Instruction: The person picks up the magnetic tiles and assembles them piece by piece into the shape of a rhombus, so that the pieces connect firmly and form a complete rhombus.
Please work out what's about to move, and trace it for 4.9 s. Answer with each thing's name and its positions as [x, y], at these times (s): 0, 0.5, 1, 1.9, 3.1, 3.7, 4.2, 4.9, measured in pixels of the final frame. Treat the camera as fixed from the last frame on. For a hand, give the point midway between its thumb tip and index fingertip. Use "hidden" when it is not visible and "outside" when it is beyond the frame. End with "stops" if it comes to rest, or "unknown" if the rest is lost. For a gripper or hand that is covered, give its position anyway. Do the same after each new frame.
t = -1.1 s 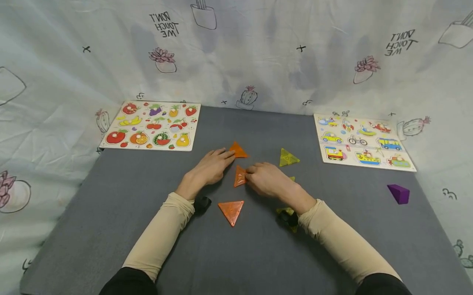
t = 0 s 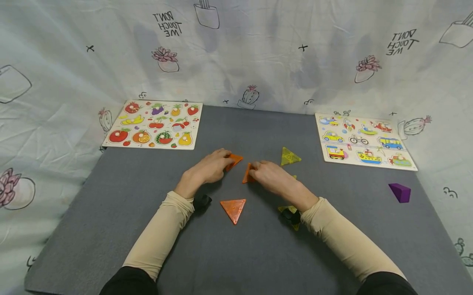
orange triangular magnetic tile: [235, 161] [234, 163] [238, 167] [239, 170] [243, 173] stops
orange triangular magnetic tile: [248, 174] [246, 170] [246, 167] [247, 168] [244, 157] stops
left hand: [226, 166] [226, 166] [228, 168] [229, 172] [231, 178] [232, 177] [229, 167] [234, 166]
right hand: [252, 177] [250, 173] [251, 172] [246, 165] [248, 175] [248, 175] [254, 184] [238, 222]

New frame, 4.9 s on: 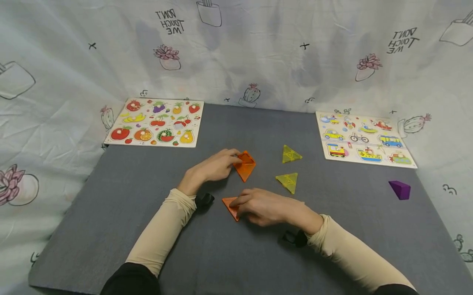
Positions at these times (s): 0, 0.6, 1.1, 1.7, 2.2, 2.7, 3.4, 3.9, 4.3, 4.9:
orange triangular magnetic tile: [245, 158] [243, 156] [242, 155] [242, 154] [240, 153] [237, 153] [239, 156] stops
orange triangular magnetic tile: [233, 206] [237, 202] [245, 192] [244, 192] [251, 177] [254, 170] [255, 169] [252, 167] stops
right hand: [240, 219] [241, 214] [242, 195] [242, 196] [247, 187] [251, 175] [249, 168] stops

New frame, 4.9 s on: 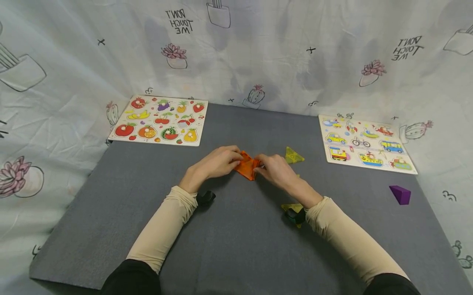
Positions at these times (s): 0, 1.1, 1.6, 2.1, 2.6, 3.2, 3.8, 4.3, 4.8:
orange triangular magnetic tile: [245, 157] [245, 160] [245, 161] [247, 161] [247, 161] [247, 161] [239, 157] [235, 156] [235, 156]
orange triangular magnetic tile: [254, 166] [252, 166] [252, 166] [252, 165] [253, 166] [254, 166] [246, 162] stops
left hand: [240, 162] [241, 166] [241, 167] [241, 167] [238, 164] [240, 162] [231, 159] [227, 150] [271, 147]
right hand: [251, 166] [248, 165] [248, 167] [258, 168] [276, 169] [294, 175] [291, 179] [285, 183] [285, 186]

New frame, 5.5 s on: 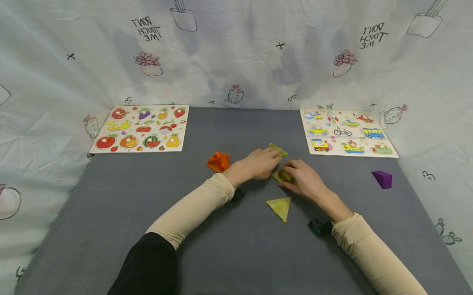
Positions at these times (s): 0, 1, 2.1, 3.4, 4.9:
yellow triangular magnetic tile: [276, 152] [267, 158] [273, 165] stops
yellow triangular magnetic tile: [282, 176] [287, 166] [282, 162] [275, 164] [274, 162]
left hand: [277, 163] [263, 171] [265, 179] [266, 180] [268, 186]
right hand: [278, 180] [284, 166] [285, 159] [278, 164] [280, 164]

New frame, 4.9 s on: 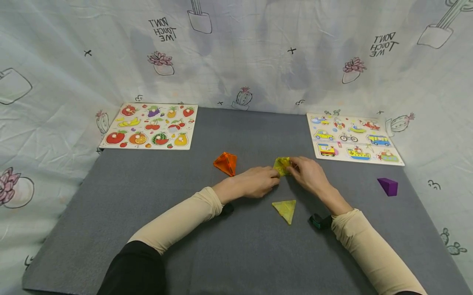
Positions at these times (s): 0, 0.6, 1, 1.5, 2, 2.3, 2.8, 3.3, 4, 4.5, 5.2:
yellow triangular magnetic tile: [279, 170] [279, 171] [279, 171] [279, 171] [281, 172] [282, 174] [284, 175] [284, 175] [283, 177] stops
yellow triangular magnetic tile: [286, 209] [287, 212] [285, 211] [274, 208] [263, 198] [261, 189] [261, 179] [261, 175] [265, 174] [267, 173] [272, 175]
left hand: [275, 187] [287, 214] [284, 215] [273, 211] [261, 202] [258, 192] [259, 182] [258, 177] [263, 171] [262, 173] [265, 176]

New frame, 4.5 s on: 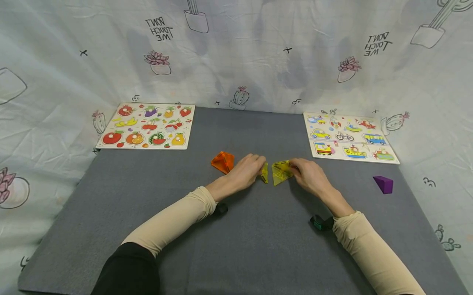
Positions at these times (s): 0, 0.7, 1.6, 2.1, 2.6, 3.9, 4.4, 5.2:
yellow triangular magnetic tile: [264, 172] [269, 173] [270, 172] stops
left hand: [259, 172] [262, 175] [264, 170] [268, 169] [271, 169] [265, 170] [236, 149] [224, 154]
right hand: [287, 167] [287, 167] [287, 168] [286, 169] [286, 170] [282, 169] [274, 167] [273, 169]

